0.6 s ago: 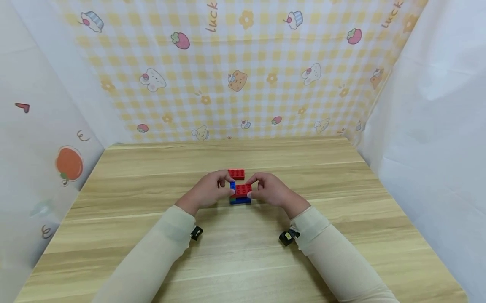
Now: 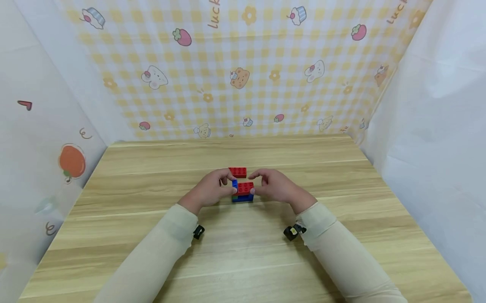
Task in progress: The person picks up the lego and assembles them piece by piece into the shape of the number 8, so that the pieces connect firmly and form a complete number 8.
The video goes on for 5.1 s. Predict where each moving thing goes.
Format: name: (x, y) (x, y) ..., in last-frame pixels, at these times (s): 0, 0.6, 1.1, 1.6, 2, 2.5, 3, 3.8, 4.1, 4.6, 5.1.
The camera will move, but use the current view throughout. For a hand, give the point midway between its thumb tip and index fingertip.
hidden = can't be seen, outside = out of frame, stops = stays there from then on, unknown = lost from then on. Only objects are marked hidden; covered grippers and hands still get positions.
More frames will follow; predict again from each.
small yellow lego brick: hidden (264, 176) (264, 176) (264, 176) (264, 176) (264, 176) (264, 175) (262, 176) (259, 177) (254, 181) (252, 183)
right hand: (247, 185) (261, 171) (263, 173) (262, 175) (261, 176) (261, 177) (261, 177) (258, 178) (254, 180) (251, 183) (248, 185)

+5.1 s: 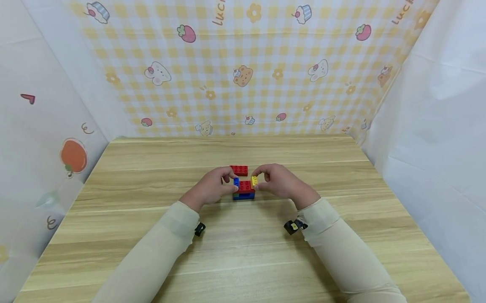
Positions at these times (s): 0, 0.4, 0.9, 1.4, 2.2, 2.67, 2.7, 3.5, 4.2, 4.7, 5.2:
left hand: (234, 186) (234, 186) (234, 186) (234, 185) (232, 177) (228, 169) (228, 169) (231, 171) (230, 172) (228, 169) (230, 166)

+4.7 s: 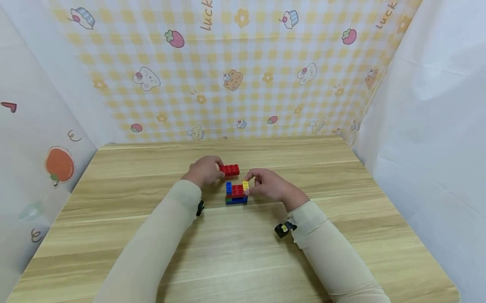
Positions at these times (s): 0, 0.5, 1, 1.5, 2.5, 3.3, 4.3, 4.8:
long red lego brick: (229, 170) (231, 169) (232, 168) (234, 173) (238, 180) stops
left hand: (220, 173) (222, 170) (223, 171) (224, 177) (228, 184) stops

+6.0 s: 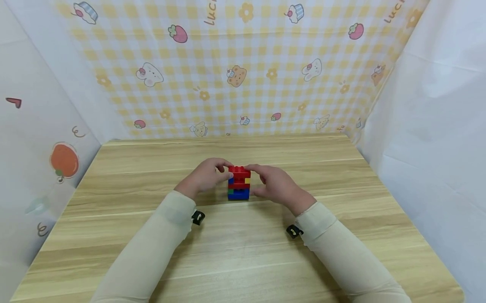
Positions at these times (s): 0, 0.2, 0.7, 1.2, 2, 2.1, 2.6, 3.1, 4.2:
left hand: (230, 171) (230, 171) (229, 172) (228, 175) (227, 186) (228, 186) (229, 189) (228, 191) (233, 182)

